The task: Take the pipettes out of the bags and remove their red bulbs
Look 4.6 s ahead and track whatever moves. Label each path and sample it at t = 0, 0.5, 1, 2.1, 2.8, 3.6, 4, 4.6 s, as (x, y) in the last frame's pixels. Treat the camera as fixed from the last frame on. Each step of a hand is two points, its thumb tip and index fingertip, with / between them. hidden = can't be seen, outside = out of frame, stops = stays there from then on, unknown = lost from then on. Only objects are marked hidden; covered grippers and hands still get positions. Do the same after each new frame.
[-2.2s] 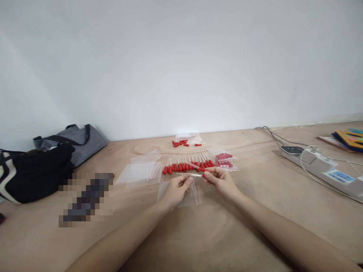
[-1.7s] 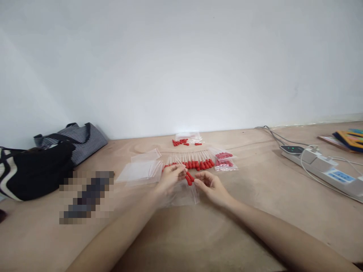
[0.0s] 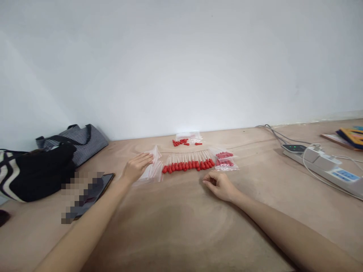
clear zip bag: (223, 154) (223, 154) (222, 155) (220, 152) (181, 192) stops
left hand: (153, 164)/(156, 162) (154, 169)/(157, 164) (179, 198)/(185, 193) (176, 188)/(182, 179) (187, 205)/(188, 182) (190, 183)/(197, 184) (193, 184)/(193, 187) (192, 184)/(192, 189)
right hand: (206, 182)/(206, 186) (224, 154)/(227, 153) (230, 153)/(231, 160) (228, 147)/(229, 150) (197, 183)/(204, 187) (195, 189)/(202, 196) (196, 188)/(200, 194) (197, 190)/(199, 194)

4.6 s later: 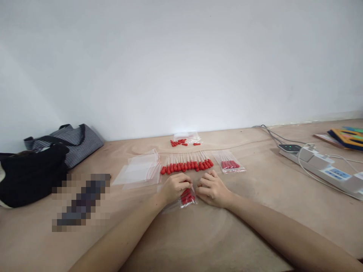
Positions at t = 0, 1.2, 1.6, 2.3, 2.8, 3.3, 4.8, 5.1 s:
clear zip bag: (181, 196) (181, 197) (181, 197) (180, 197) (183, 196) (183, 193) (186, 191) (186, 191)
left hand: (191, 185)/(191, 190) (193, 185)/(196, 188) (192, 185)/(194, 190) (192, 186)/(193, 189) (187, 191)/(191, 178) (183, 202)/(186, 180) (183, 202)/(188, 184) (183, 202)/(189, 184)
right hand: (197, 191)/(198, 194) (198, 190)/(201, 196) (198, 190)/(200, 194) (196, 190)/(199, 194) (201, 190)/(202, 193) (197, 193)/(189, 183) (200, 189)/(197, 186) (201, 190)/(197, 189)

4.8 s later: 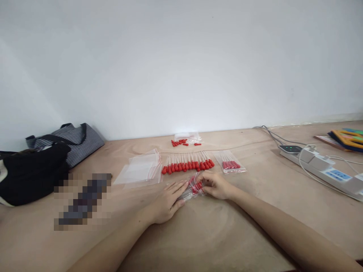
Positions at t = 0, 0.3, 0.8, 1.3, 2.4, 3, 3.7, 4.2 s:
bunch of red-bulb pipettes: (196, 186) (196, 186) (205, 181) (221, 156) (215, 163) stops
bunch of red-bulb pipettes: hidden hidden (193, 191) (193, 191) (193, 191) (194, 190) (199, 183) (211, 182)
right hand: (201, 189)/(198, 186) (202, 190)/(198, 189) (209, 184)/(211, 179) (223, 158)/(224, 160) (198, 193)/(194, 183) (200, 198)/(197, 187) (205, 187)/(199, 183) (212, 183)/(211, 179)

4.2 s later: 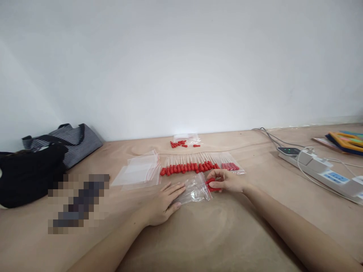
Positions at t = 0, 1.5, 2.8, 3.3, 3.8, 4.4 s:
clear zip bag: (190, 192) (183, 193) (139, 171) (139, 170) (137, 173) hidden
clear zip bag: (229, 162) (229, 162) (229, 163) (234, 156) (200, 202) (185, 201)
bunch of red-bulb pipettes: (210, 184) (218, 163) stops
left hand: (181, 204)/(188, 189) (172, 197)/(172, 184) (149, 173)/(149, 165) (150, 174)/(150, 166) (175, 198)/(181, 183) (184, 208)/(185, 189)
right hand: (211, 185)/(210, 181) (216, 164)/(214, 163) (229, 163)/(236, 168) (239, 151)/(240, 154) (200, 180)/(204, 182) (200, 192)/(206, 198)

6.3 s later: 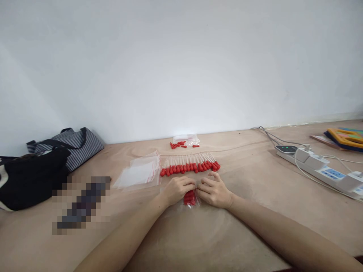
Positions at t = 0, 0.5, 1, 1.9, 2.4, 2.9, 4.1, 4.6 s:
bunch of red-bulb pipettes: hidden hidden hidden (189, 196) (191, 196) (208, 185) (223, 161) (223, 164)
left hand: (193, 188)/(194, 190) (193, 189)/(192, 194) (183, 208)/(186, 186) (182, 204)/(186, 185) (178, 202)/(183, 181) (178, 202)/(184, 183) stops
right hand: (198, 191)/(199, 195) (198, 192)/(200, 199) (203, 195)/(197, 198) (192, 204)/(190, 192) (194, 200)/(188, 195) (215, 188)/(210, 184) (223, 162)/(224, 163) (227, 161)/(226, 165)

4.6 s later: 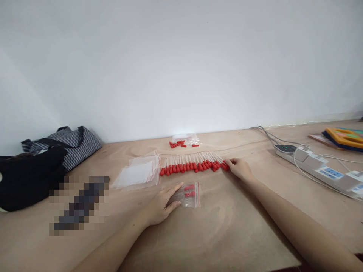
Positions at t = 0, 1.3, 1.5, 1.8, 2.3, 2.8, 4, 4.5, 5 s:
clear zip bag: (184, 196) (184, 194) (184, 195) (185, 195) (186, 195) (186, 194) hidden (137, 173) (135, 174)
bunch of red-bulb pipettes: (188, 191) (188, 191) (189, 193) (199, 191) (210, 192) (226, 162) stops
right hand: (226, 161)/(226, 165) (190, 198)/(189, 189) (190, 200)/(190, 193) (203, 196)/(200, 194) (211, 199)/(215, 197) (223, 160)/(227, 167) (225, 160)/(225, 162) (224, 158)/(224, 160) (202, 199)/(193, 182)

